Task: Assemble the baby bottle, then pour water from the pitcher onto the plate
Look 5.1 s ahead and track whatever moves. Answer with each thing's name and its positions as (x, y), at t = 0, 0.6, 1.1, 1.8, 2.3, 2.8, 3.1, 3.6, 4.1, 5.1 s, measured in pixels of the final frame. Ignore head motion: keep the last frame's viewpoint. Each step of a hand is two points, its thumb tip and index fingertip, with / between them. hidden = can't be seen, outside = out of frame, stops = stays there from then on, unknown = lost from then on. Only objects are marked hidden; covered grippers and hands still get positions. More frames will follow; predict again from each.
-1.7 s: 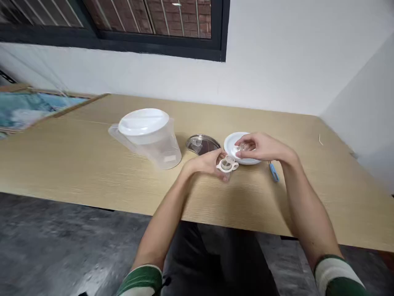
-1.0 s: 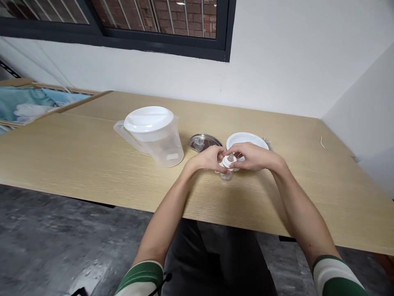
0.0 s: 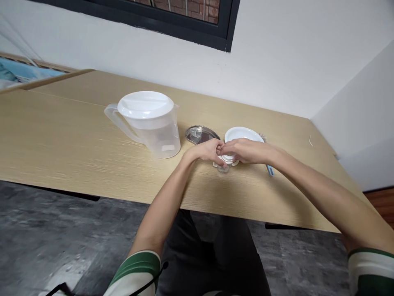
left hand: (225, 167)/(226, 156) (224, 166)/(222, 157) (227, 169)/(226, 155) (229, 164)/(230, 156) (226, 168)/(233, 151) (227, 168)/(233, 153) (226, 169)/(234, 153) (226, 171)/(225, 160) (225, 170)/(224, 160) (216, 173)/(223, 162)
right hand: (237, 158)/(223, 163) (226, 160)/(226, 155) (213, 159)/(231, 160) (225, 154)/(231, 151) (231, 162)/(227, 158) (223, 164)/(232, 164) (220, 150)/(236, 157) (229, 163)/(222, 156) (224, 163)/(229, 159) (192, 135)/(197, 131)

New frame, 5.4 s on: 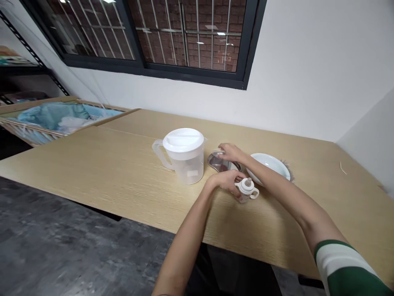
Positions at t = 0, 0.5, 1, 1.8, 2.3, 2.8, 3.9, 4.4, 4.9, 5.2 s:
clear dome bottle cap: (219, 155) (260, 161) (251, 177) (250, 177) (250, 177) (251, 177) (252, 178) (255, 179) stops
left hand: (240, 202)/(247, 189) (246, 198)/(253, 186) (247, 197)/(253, 185) (246, 197)/(250, 187) (246, 197)/(251, 187) (247, 198)/(255, 182) (239, 156)/(234, 165) (251, 195)/(255, 185) (249, 193)/(251, 186) (254, 195)/(255, 185)
right hand: (217, 156)/(218, 149) (261, 168)/(260, 158) (250, 187)/(252, 169) (249, 187)/(249, 172) (250, 188)/(249, 173) (250, 188)/(251, 171) (275, 178)/(273, 187) (248, 188)/(254, 175) (250, 184)/(252, 178) (250, 183)/(251, 178)

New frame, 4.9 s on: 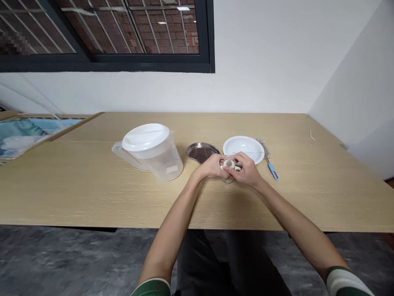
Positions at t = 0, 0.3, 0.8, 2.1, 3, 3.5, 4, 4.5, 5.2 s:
white bottle collar ring: (229, 166) (229, 166) (229, 166) (228, 166) (228, 165) (229, 167) (228, 165) (232, 161) (235, 158)
clear dome bottle cap: (230, 164) (230, 163) (230, 163) (249, 158) (250, 153) (250, 153) hidden hidden hidden
clear silicone bottle nipple: (229, 164) (229, 163) (229, 162) (228, 162) (229, 162) (230, 163) (228, 163) (234, 156) (238, 154)
left hand: (228, 177)/(229, 170) (231, 178)/(232, 168) (232, 178)/(233, 167) (233, 178)/(232, 167) (228, 177)/(230, 167) (230, 178)/(232, 166) (232, 179)/(234, 164) (233, 180)/(235, 161) (235, 167)/(233, 163)
right hand: (225, 168)/(227, 163) (226, 167)/(227, 163) (227, 168)/(228, 163) (242, 159)/(246, 157) (222, 170)/(229, 162) (230, 170)/(224, 160) (237, 164)/(238, 150) (231, 164)/(232, 151) (236, 161)/(239, 150)

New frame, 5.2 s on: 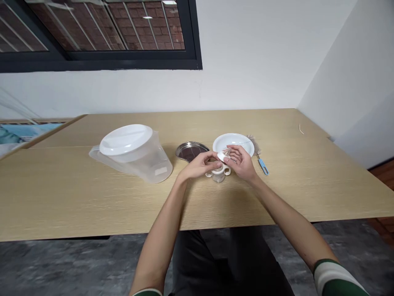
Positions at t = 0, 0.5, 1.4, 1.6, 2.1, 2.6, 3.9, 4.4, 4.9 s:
white bottle collar ring: (223, 156) (225, 156) (227, 154) (228, 154) (244, 141) (237, 156) (233, 157) (231, 154) (231, 154)
right hand: (224, 159)/(227, 147) (227, 155)/(226, 149) (232, 150)/(234, 150) (232, 151)/(235, 152) (246, 142)/(247, 144) (235, 153)/(233, 152) (232, 156)/(232, 162) (231, 156)/(231, 163) (224, 164)/(223, 152)

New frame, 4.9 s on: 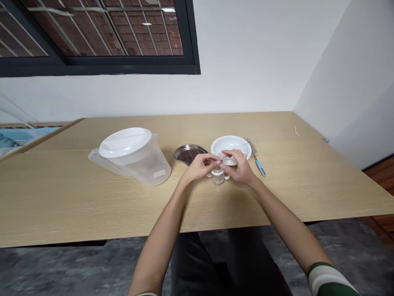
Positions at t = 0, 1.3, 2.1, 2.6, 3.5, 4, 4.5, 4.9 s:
translucent pitcher with white lid: (135, 156) (135, 156) (135, 156) (135, 156) (135, 156) (143, 159) (166, 158) (193, 158)
clear silicone bottle nipple: (225, 159) (238, 151) (240, 154) (235, 151) stops
left hand: (222, 163)/(221, 164) (223, 173)/(224, 160) (208, 149)/(210, 156) (202, 152)/(197, 164) (51, 149)/(58, 157) (93, 150)/(94, 165) unknown
right hand: (222, 166)/(221, 155) (234, 148)/(237, 145) (242, 155)/(241, 150) (265, 139)/(259, 145) (283, 138)/(282, 149) (276, 141)/(276, 150) (271, 142)/(271, 151) (270, 141)/(268, 150)

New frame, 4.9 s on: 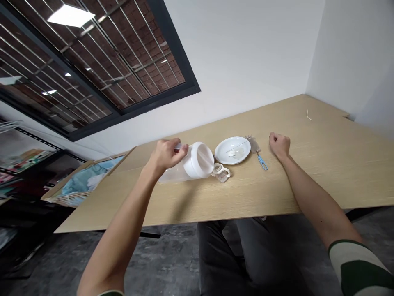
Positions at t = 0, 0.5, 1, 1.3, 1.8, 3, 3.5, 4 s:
translucent pitcher with white lid: (185, 164) (190, 161) (192, 159) (193, 160) (195, 159) hidden (196, 145) (221, 133)
left hand: (185, 147)/(175, 154) (198, 144)/(186, 147) (203, 143)/(192, 146) (203, 144)/(191, 146) (206, 142)/(195, 145) unknown

